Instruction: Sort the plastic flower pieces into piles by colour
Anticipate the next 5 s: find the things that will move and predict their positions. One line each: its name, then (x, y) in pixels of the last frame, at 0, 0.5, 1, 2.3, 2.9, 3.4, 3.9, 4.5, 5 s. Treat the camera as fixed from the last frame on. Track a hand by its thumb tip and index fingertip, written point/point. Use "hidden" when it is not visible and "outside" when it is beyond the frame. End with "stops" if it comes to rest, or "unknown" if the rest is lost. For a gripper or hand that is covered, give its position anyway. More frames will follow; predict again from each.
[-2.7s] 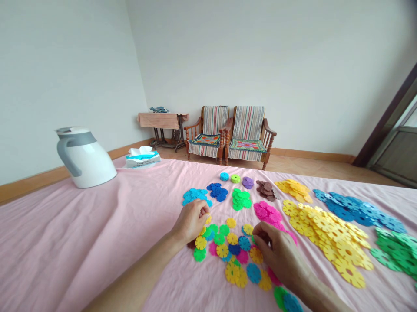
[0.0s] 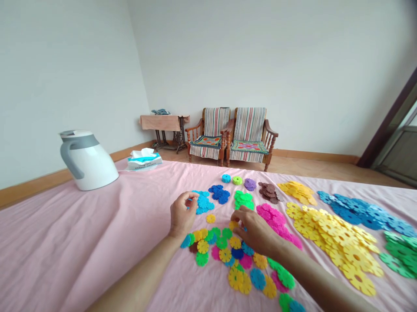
yellow flower piece: (233, 225) (291, 187) (308, 191) hidden hidden hidden hidden hidden hidden
light blue flower piece: (266, 245) (266, 245) (266, 245) (266, 245) (256, 228) (205, 204) hidden hidden hidden
light blue flower piece: (248, 249) (248, 249) (248, 249) (248, 249) (248, 249) (248, 249) (248, 249) (248, 249) (239, 227)
left hand: (196, 198)/(199, 197) (196, 198)/(199, 197) (196, 198)/(199, 197) (200, 201)/(203, 199) (198, 199)/(201, 197) (188, 195)/(189, 191) (196, 197)/(199, 195) (256, 268)/(259, 247) (237, 224)/(236, 233)
right hand: (238, 228)/(232, 226) (291, 188)/(293, 192) (308, 187)/(306, 187) (276, 249)/(271, 246) (259, 230)/(259, 232) (205, 199)/(207, 198) (262, 235)/(260, 239) (279, 249)/(277, 259) (280, 251)/(278, 261)

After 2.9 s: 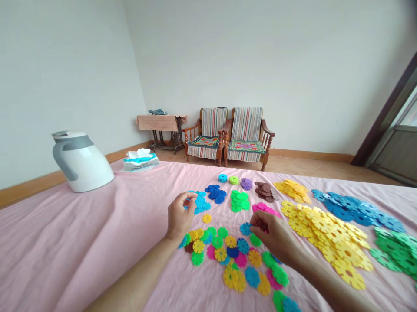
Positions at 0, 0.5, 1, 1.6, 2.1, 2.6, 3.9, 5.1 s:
light blue flower piece: (251, 227) (201, 204) hidden hidden hidden hidden hidden hidden
light blue flower piece: (243, 246) (243, 246) (243, 246) (243, 246) (234, 227) (178, 205) hidden (180, 206)
light blue flower piece: (245, 229) (245, 229) (245, 229) (245, 229) (245, 229) (245, 229) (200, 196) hidden
left hand: (194, 199)/(197, 197) (183, 195)/(185, 192) (192, 197)/(194, 195) (250, 267)/(253, 246) (232, 223)/(231, 232) (177, 197)/(178, 200) (198, 198)/(198, 205) (235, 249)/(240, 240)
right hand: (253, 229)/(254, 230) (201, 199)/(204, 198) (257, 233)/(255, 238) (272, 247)/(272, 257) stops

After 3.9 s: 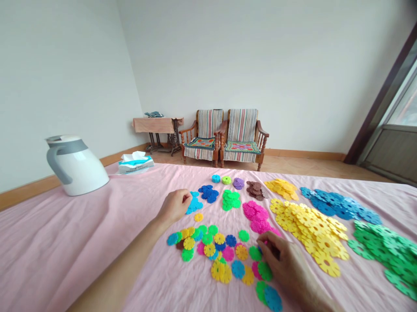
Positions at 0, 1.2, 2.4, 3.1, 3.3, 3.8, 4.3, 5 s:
brown flower piece: (180, 244) hidden (219, 235) (238, 246) (244, 241) (259, 188) (258, 188) hidden
yellow flower piece: (219, 238) (225, 237) (228, 241) stops
left hand: (190, 199)/(190, 205) (222, 245)/(228, 237) (219, 246)/(223, 240) (233, 245)/(237, 246) (230, 232)/(232, 235) (197, 200)/(200, 200) stops
right hand: (259, 242)/(257, 250) (258, 242)/(259, 252) (258, 243)/(259, 254) (243, 248)/(242, 253) (249, 243)/(249, 251) (261, 188)/(261, 191) (261, 185)/(264, 191) (272, 216)/(273, 224)

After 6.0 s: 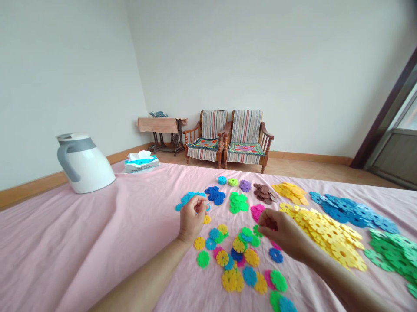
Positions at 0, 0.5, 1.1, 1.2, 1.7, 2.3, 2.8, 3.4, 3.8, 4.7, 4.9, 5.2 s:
green flower piece: (258, 231) (244, 210) hidden hidden hidden hidden hidden hidden hidden hidden hidden hidden
green flower piece: (255, 242) (255, 242) (255, 240) (255, 239) (242, 210) hidden hidden hidden hidden hidden hidden hidden
green flower piece: (246, 232) (246, 232) (246, 232) (246, 232) (246, 232) (245, 227) (241, 207) hidden hidden hidden hidden hidden
light blue flower piece: (246, 237) (246, 237) (246, 237) (246, 237) (246, 237) (246, 237) (246, 237) (245, 238) (246, 239) (257, 251) stops
green flower piece: hidden hidden hidden hidden hidden hidden hidden (241, 240) (241, 240) (241, 240) (238, 237) (239, 231)
right hand: (262, 230)/(263, 231) (252, 212)/(248, 212) (258, 246)/(257, 239) (261, 244)/(259, 238) (249, 210)/(245, 211) (250, 230)/(243, 228) (246, 208)/(242, 210) (254, 238)/(244, 238) (256, 243)/(242, 238) (249, 235)/(243, 233) (238, 240)/(234, 237) (243, 227)/(240, 238)

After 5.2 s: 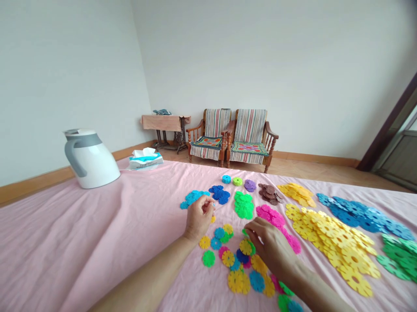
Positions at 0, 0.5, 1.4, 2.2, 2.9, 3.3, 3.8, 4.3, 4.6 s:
green flower piece: (246, 231) (247, 207) hidden hidden hidden hidden hidden hidden hidden
green flower piece: (251, 249) (251, 249) (251, 249) (259, 260) (260, 261) (249, 220) hidden hidden hidden
yellow flower piece: (246, 247) (246, 247) (254, 261) (249, 265) stops
left hand: (213, 204)/(215, 204) (213, 205)/(217, 205) (208, 216)/(216, 223) (191, 202)/(199, 202) (185, 201)/(191, 198) stops
right hand: (249, 228)/(246, 238) (251, 207)/(248, 207) (260, 245)/(253, 249) (265, 263)/(255, 257) (266, 267)/(259, 261) (253, 221)/(251, 222) (238, 224)/(232, 223) (235, 236)/(229, 230) (236, 237)/(233, 233)

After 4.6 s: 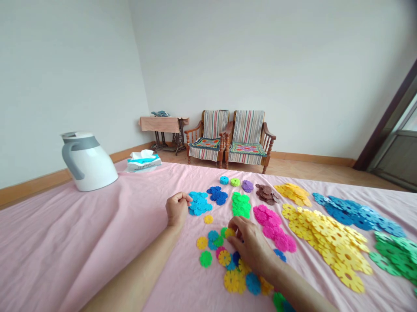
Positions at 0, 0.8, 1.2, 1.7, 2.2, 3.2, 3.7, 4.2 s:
yellow flower piece: (229, 233) (238, 234) (260, 207) (302, 192) hidden hidden hidden hidden
yellow flower piece: (253, 258) (253, 258) (253, 258) (253, 258) (253, 258) (251, 253) (294, 192) hidden
right hand: (233, 237)/(230, 233) (243, 230)/(242, 232) (261, 207)/(263, 210) (303, 186)/(304, 187) (290, 190)/(289, 191) (253, 252)/(249, 256) (293, 190)/(295, 192) unknown

